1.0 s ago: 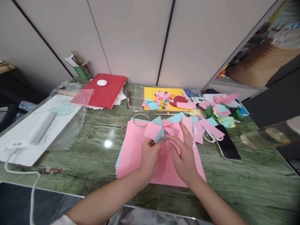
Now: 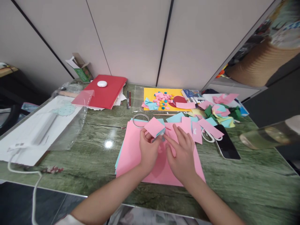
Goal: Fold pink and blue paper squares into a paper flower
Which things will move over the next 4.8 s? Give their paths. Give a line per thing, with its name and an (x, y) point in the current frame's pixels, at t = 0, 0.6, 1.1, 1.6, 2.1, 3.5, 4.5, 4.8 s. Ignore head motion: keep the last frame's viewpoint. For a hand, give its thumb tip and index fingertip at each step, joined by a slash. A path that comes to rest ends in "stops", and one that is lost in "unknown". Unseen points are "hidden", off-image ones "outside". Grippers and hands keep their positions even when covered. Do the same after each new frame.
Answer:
pink and blue folded paper flower: (158, 129) (160, 131) (177, 133) (177, 140) (177, 142) (174, 139) stops
left hand: (161, 135)/(153, 130) (162, 138)/(158, 136) (164, 139)/(159, 132) (170, 141)/(169, 140) (170, 142)/(167, 142) (168, 144)/(169, 142) (167, 142)/(171, 141) (168, 143)/(172, 141)
right hand: (169, 144)/(164, 136) (163, 140)/(163, 138) (177, 133)/(175, 133) (173, 140)/(171, 138) (172, 144)/(170, 141) (176, 142)/(180, 148) stops

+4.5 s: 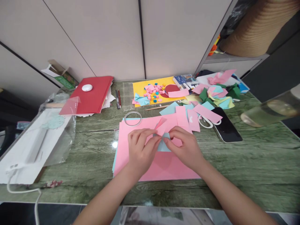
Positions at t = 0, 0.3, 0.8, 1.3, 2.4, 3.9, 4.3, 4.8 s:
left hand: (158, 139)/(161, 137) (159, 139)/(162, 137) (158, 139)/(162, 137) (156, 138)/(158, 133) (155, 136)/(154, 132) (154, 135)/(154, 134) (158, 141)/(158, 140) (158, 141)/(160, 138)
right hand: (167, 138)/(169, 143) (167, 139)/(170, 144) (167, 138)/(171, 143) (168, 137)/(171, 142) (167, 140)/(164, 139) (164, 141)/(168, 144) (166, 138)/(171, 143) (167, 139)/(170, 144)

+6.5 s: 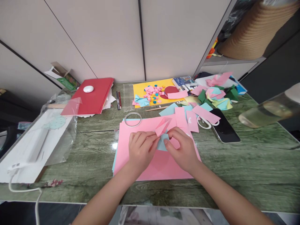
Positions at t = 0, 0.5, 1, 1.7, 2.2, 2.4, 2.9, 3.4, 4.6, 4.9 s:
pink and blue folded paper flower: (163, 134) (162, 130) (161, 130) (162, 130) (161, 130) (161, 130) (161, 130) (161, 131) (228, 105) (190, 114)
left hand: (157, 139)/(158, 138) (158, 140)/(157, 141) (157, 137)/(159, 142) (160, 138)/(160, 138) (159, 138)/(161, 137) (159, 139)/(161, 137) (159, 138)/(160, 140) (159, 140)/(158, 141) (192, 108)/(197, 107) (178, 124)/(187, 126)
right hand: (167, 140)/(168, 144) (167, 139)/(166, 141) (163, 141)/(161, 139) (164, 136)/(163, 141) (164, 137)/(163, 141) (164, 137)/(163, 140) (164, 138)/(162, 141) (164, 138)/(163, 142) (241, 104)/(240, 110) (199, 116)/(199, 117)

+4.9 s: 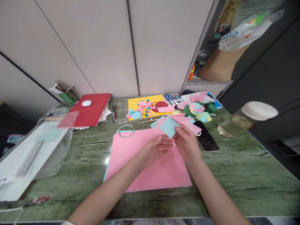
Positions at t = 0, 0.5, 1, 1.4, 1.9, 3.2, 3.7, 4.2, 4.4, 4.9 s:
pink and blue folded paper flower: (171, 126) (150, 136) (147, 137) (149, 139) (149, 138) (148, 140) (146, 140) (146, 140) stops
left hand: (162, 134)/(169, 137) (147, 140)/(148, 139) (147, 140)/(147, 139) (149, 142)/(141, 141) (149, 143)/(141, 142) (148, 142)/(143, 141) (148, 143)/(142, 139) (149, 143)/(141, 142) (150, 143)/(141, 145) (149, 144)/(144, 137)
right hand: (177, 128)/(177, 129) (156, 143)/(160, 133) (156, 144)/(154, 142) (155, 143)/(153, 143) (155, 146)/(152, 145) (156, 144)/(154, 141) (155, 147)/(153, 143) (153, 147)/(150, 142) (154, 146)/(150, 144) (153, 146)/(148, 145)

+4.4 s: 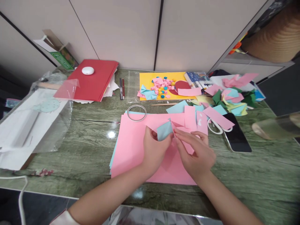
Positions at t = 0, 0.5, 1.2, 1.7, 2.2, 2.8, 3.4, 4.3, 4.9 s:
pink and blue folded paper flower: (169, 131) (168, 128) (169, 128) (170, 128) (170, 128) (169, 128) (168, 124) (173, 124) (175, 128)
left hand: (171, 134)/(159, 134) (170, 135)/(164, 126) (171, 135)/(168, 127) (171, 135)/(168, 128) (171, 135)/(170, 128) (171, 136)/(168, 128) (168, 129)/(164, 127) (175, 131)/(169, 122) (177, 134)/(171, 127)
right hand: (178, 139)/(175, 136) (176, 139)/(173, 137) (175, 139)/(172, 137) (175, 139)/(171, 139) (173, 138)/(171, 137) (173, 138)/(169, 135) (173, 139)/(168, 133) (183, 130)/(187, 120) (180, 131)/(184, 120)

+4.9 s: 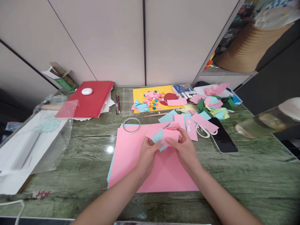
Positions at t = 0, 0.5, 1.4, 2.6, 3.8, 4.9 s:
thin roll of tape: (131, 125) (131, 125) (131, 125) (131, 125) (146, 125) (158, 134)
left hand: (165, 141)/(160, 135) (168, 144)/(162, 135) (167, 144)/(159, 136) (167, 143)/(160, 136) (146, 134)/(150, 127) (165, 146)/(168, 136)
right hand: (168, 138)/(172, 128) (168, 139)/(173, 132) (168, 141)/(172, 131) (172, 136)/(176, 128) (179, 136)/(178, 127) (171, 147)/(171, 144)

